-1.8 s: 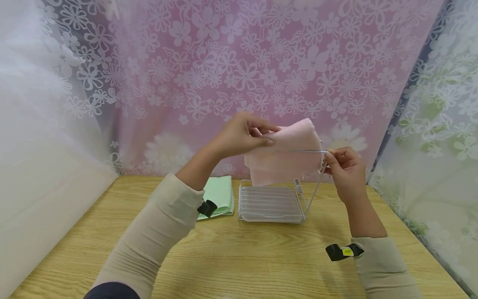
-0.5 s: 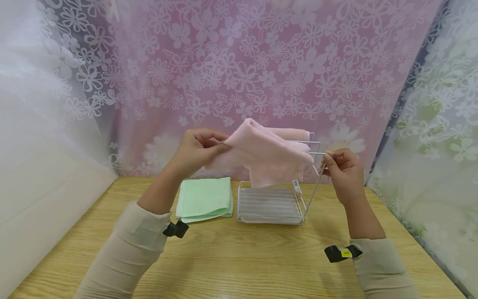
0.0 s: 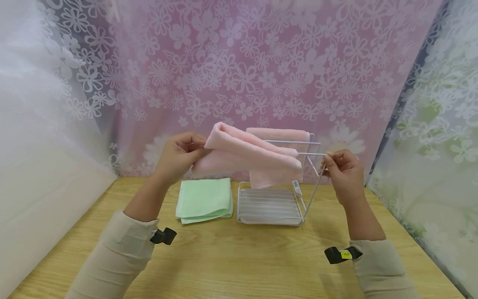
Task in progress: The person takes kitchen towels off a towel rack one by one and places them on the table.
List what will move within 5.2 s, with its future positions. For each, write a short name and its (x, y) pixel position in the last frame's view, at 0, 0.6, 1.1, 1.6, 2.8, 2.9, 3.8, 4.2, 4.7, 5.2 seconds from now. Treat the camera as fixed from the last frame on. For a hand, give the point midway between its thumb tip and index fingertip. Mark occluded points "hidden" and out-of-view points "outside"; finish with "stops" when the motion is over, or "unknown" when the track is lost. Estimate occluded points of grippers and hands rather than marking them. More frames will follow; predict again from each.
pink towel: (246, 153) (218, 168) (201, 171) (184, 180) (169, 193) (167, 192) (152, 199) stops
left hand: (216, 148) (194, 151) (177, 154) (170, 162) (155, 176) (153, 176) (140, 186) (137, 189) stops

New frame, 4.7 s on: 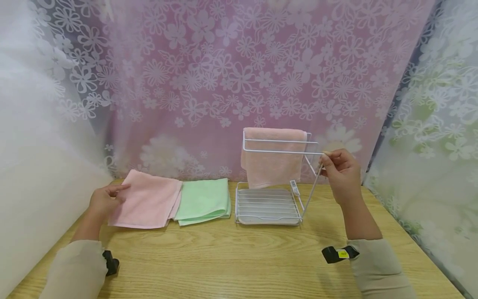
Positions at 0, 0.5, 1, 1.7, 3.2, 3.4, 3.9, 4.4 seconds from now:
left hand: (133, 192) (132, 194) (130, 196) (135, 190) (153, 187) (158, 186) (170, 185) (186, 183)

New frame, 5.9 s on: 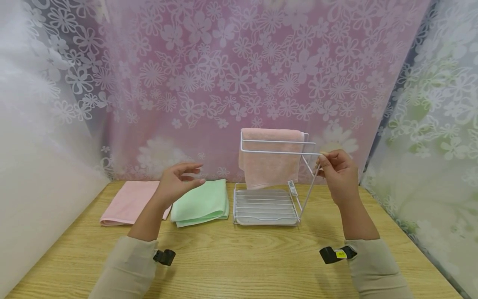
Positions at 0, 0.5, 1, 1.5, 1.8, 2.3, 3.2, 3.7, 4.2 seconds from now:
left hand: (209, 172) (218, 167) (230, 160) (237, 151) (241, 145) (245, 140) (255, 133) (260, 130) (267, 135)

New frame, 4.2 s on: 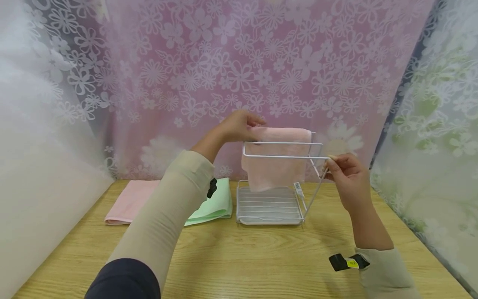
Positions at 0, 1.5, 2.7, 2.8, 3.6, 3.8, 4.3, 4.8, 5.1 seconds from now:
pink towel with tag: (276, 157) (278, 158) (279, 151) (279, 151) (281, 144) (281, 144) (279, 145) (278, 151) (278, 150)
left hand: (269, 133) (284, 132) (282, 130) (282, 131) (281, 135) (280, 136) stops

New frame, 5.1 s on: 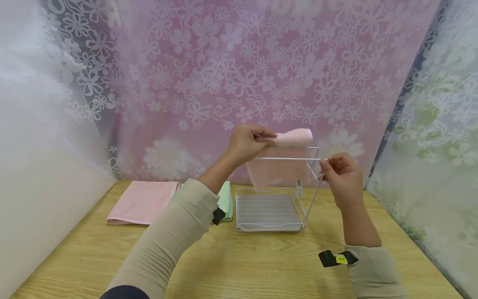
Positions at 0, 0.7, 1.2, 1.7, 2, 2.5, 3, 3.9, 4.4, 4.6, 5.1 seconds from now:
pink towel with tag: (281, 154) (282, 143) (278, 143) (273, 142) (269, 142) (265, 141) (257, 145) (231, 154) (212, 155) (203, 157) (184, 178)
left hand: (280, 141) (276, 136) (272, 140) (265, 143) (260, 145) (246, 147) (229, 148) (197, 146) (179, 145) (172, 145) (167, 159)

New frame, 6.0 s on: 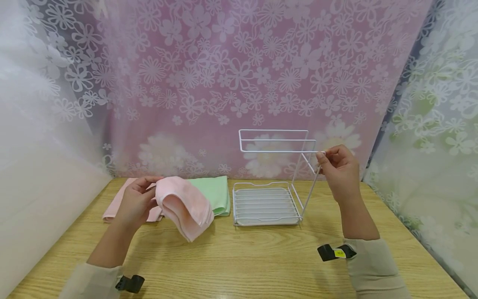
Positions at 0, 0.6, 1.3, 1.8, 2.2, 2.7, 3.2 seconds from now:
pink towel with tag: (184, 206) (184, 219) (186, 240) (171, 240) (163, 238) (158, 238) (156, 235)
left hand: (169, 182) (169, 200) (178, 210) (162, 219) (153, 220) (147, 222) (146, 220)

